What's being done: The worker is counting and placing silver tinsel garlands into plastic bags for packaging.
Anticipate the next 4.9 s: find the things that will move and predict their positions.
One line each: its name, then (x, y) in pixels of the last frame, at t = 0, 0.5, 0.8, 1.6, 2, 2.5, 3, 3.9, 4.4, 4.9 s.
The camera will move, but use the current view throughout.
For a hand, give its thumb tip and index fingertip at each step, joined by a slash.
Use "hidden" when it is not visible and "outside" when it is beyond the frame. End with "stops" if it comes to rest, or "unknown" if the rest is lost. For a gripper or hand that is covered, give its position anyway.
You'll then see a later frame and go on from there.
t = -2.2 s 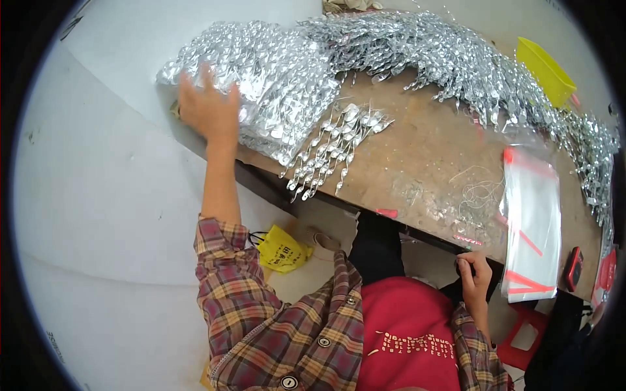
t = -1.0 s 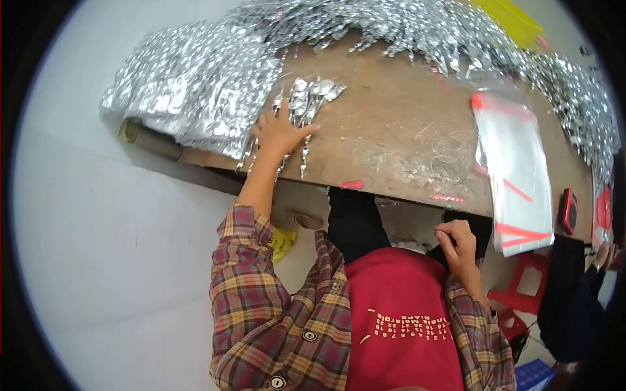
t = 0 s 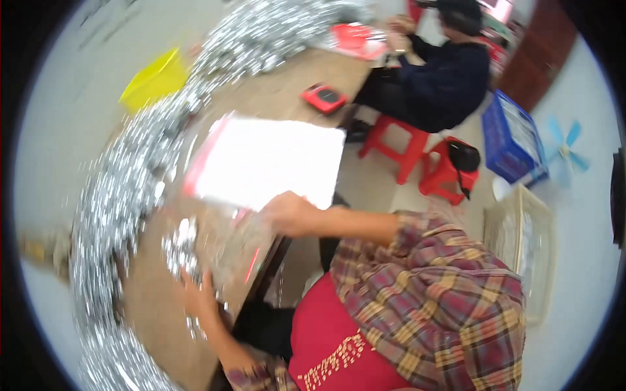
small bunch of silver tinsel strands: (188, 269) (174, 270) (176, 268) stops
single clear plastic bag: hidden hidden hidden hidden hidden hidden (160, 163) (160, 163) (157, 162) (180, 115)
left hand: (207, 276)/(180, 269) (190, 276)/(167, 270) (187, 277)/(162, 269) (296, 302)/(290, 299) (294, 299)/(288, 292) (295, 306)/(289, 300) (301, 309)/(294, 304) (263, 265)/(259, 255) (140, 209)/(125, 214) (185, 145)/(183, 135)
right hand: (274, 229)/(264, 221) (290, 282)/(283, 278) (319, 270)/(319, 261) (315, 275)/(314, 270) (300, 314)/(213, 330) (560, 286)/outside (500, 311)/(342, 370) (279, 210)/(264, 197) (276, 181)/(267, 165) (275, 181)/(266, 166)

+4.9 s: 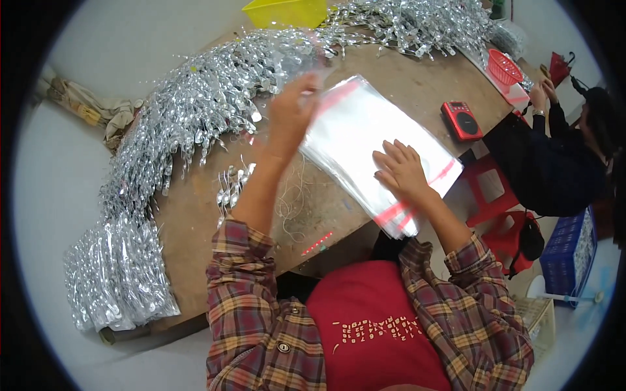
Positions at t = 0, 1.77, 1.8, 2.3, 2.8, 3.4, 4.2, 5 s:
stack of clear plastic bags with red strips: (379, 152) (387, 157) (387, 157) (382, 156) (382, 157) (365, 152) (374, 152) (357, 153)
single clear plastic bag: (328, 68) (419, 159) (422, 160) (418, 158) (415, 161) (366, 151) (383, 149) hidden
left hand: (314, 97)/(316, 85) (390, 206)/(399, 197) (390, 206)/(399, 198) (384, 211)/(400, 197) (381, 209)/(396, 192) (394, 206)/(397, 199) (370, 154)/(367, 134) (309, 121)/(303, 99)
right hand: (380, 175)/(379, 155) (439, 162)/(446, 136) (437, 160)/(445, 136) (395, 181)/(397, 164) (397, 181)/(399, 161) (416, 169)/(423, 145) (413, 172)/(415, 149) (400, 176)/(407, 149)

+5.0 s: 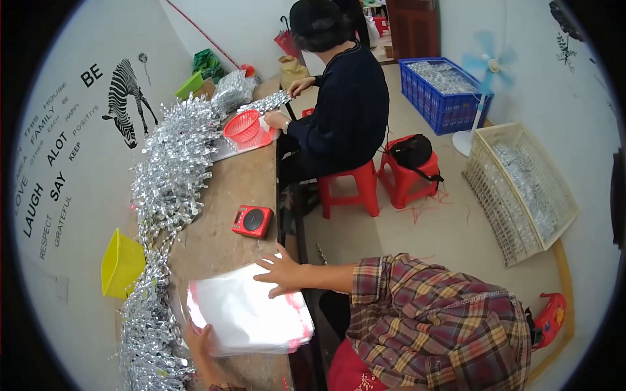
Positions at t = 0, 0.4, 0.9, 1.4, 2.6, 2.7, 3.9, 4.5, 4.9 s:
left hand: (208, 327)/(191, 319) (211, 330)/(188, 321) (212, 333)/(182, 317) (285, 314)/(262, 297) (289, 317)/(267, 300) (290, 318)/(268, 300) (297, 321)/(274, 305) stops
right hand: (274, 299)/(256, 280) (274, 299)/(259, 276) (277, 300)/(260, 277) (273, 300)/(259, 276) (279, 292)/(278, 293) (279, 293)/(279, 293) (296, 303)/(291, 307) (292, 303)/(287, 307) (290, 308)/(284, 310)

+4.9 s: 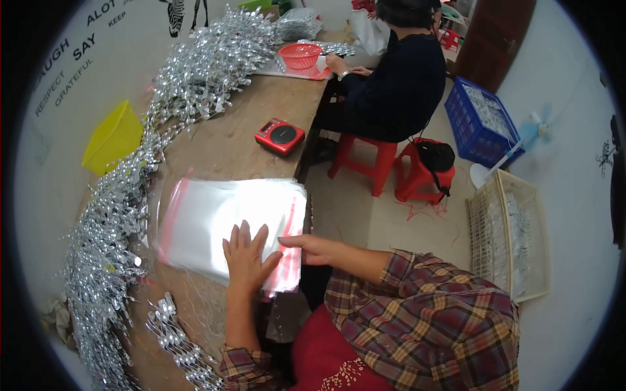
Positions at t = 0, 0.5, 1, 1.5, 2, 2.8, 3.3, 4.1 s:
left hand: (280, 256)/(263, 229) (273, 255)/(259, 225) (335, 325)/(334, 304) (292, 312)/(291, 305) (295, 319)/(293, 315) (303, 321)/(300, 317) (311, 320)/(307, 314) (210, 349)/(176, 348)
right hand: (280, 239)/(270, 241) (270, 236)/(265, 239) (265, 239)/(264, 244) (268, 239)/(258, 239) (272, 238)/(264, 240) (278, 243)/(269, 243) (292, 234)/(281, 234) (286, 233)/(279, 233)

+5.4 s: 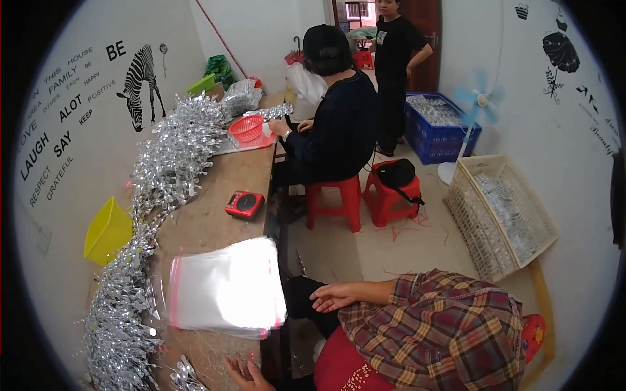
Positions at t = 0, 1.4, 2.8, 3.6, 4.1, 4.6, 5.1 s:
small bunch of silver tinsel strands: (188, 377) (188, 377) (188, 377) (188, 377) (188, 377) (188, 377) outside
left hand: (252, 363)/(230, 358) (255, 369)/(232, 366) outside outside outside outside outside
right hand: (315, 294)/(311, 299) (316, 296)/(311, 300) (251, 372)/(244, 366) (287, 210)/(275, 221) (281, 229)/(272, 231) (264, 299)/(256, 303) (261, 300)/(255, 303)

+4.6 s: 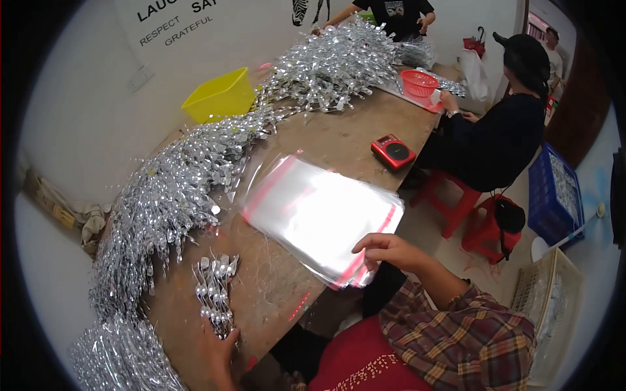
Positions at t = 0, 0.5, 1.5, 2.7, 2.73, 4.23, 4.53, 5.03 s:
large pile of silver tinsel strands: (161, 200) (161, 200) (161, 200) (176, 212) (172, 217) (137, 245) (135, 242) (131, 243)
left hand: (237, 335)/(203, 318) (234, 333)/(206, 319) (239, 344)/(213, 330) (216, 223)/(212, 201) (217, 223)/(213, 202) (135, 267)/(135, 261) (136, 273)/(136, 273) (198, 210)/(195, 201)
right hand: (367, 257)/(354, 254) (362, 255)/(352, 252) (153, 221)/(141, 217) (238, 125)/(246, 115) (237, 126)/(245, 116) (143, 210)/(150, 192) (185, 185)/(184, 175) (241, 155)/(239, 136)

